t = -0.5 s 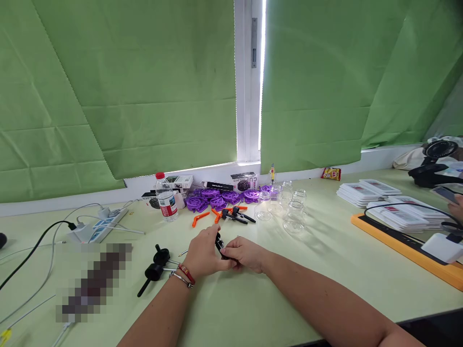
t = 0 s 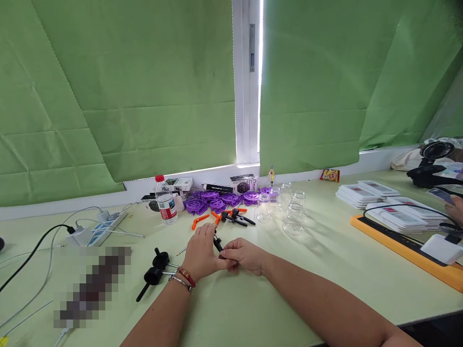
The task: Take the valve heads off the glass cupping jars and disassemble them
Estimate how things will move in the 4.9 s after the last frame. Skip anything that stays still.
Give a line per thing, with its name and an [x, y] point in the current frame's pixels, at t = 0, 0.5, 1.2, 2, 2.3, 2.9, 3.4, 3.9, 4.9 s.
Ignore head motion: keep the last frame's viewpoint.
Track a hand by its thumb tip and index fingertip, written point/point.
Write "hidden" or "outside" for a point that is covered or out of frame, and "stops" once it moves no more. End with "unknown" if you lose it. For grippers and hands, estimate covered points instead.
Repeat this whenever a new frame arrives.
black plastic valve lever: [218, 245] [220, 230] [237, 216] stops
black valve head with metal stem: [161, 260] [161, 260] [161, 260] [161, 260] [161, 260] [161, 260] [161, 260] [166, 256] [173, 248]
left hand: [229, 260]/[220, 228] [229, 250]/[213, 214] [198, 235]/[191, 218] [189, 235]/[185, 222] [191, 233]/[190, 221] [177, 226]/[176, 217] [177, 228]/[176, 219] [170, 243]/[171, 240] [171, 237]/[175, 233]
right hand: [220, 255]/[226, 262] [226, 243]/[229, 247] [245, 217]/[245, 220] [251, 222]/[247, 217] [247, 221]/[241, 211] [221, 282]/[214, 281] [209, 275]/[190, 265] [214, 275]/[197, 262] [214, 275]/[196, 260]

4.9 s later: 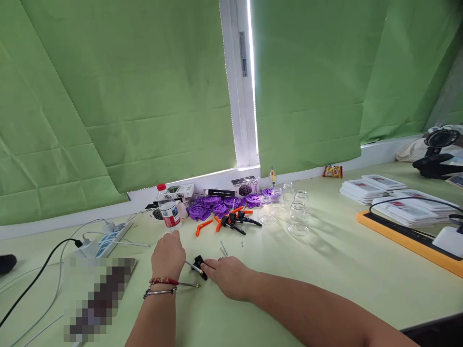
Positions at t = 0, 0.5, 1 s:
black valve head with metal stem: [178, 256] [182, 236] [181, 244]
left hand: [175, 245]/[179, 241] [184, 232]/[180, 228] [184, 241]/[181, 237]
right hand: [220, 282]/[201, 266] [227, 241]/[219, 237] [223, 238]/[218, 240]

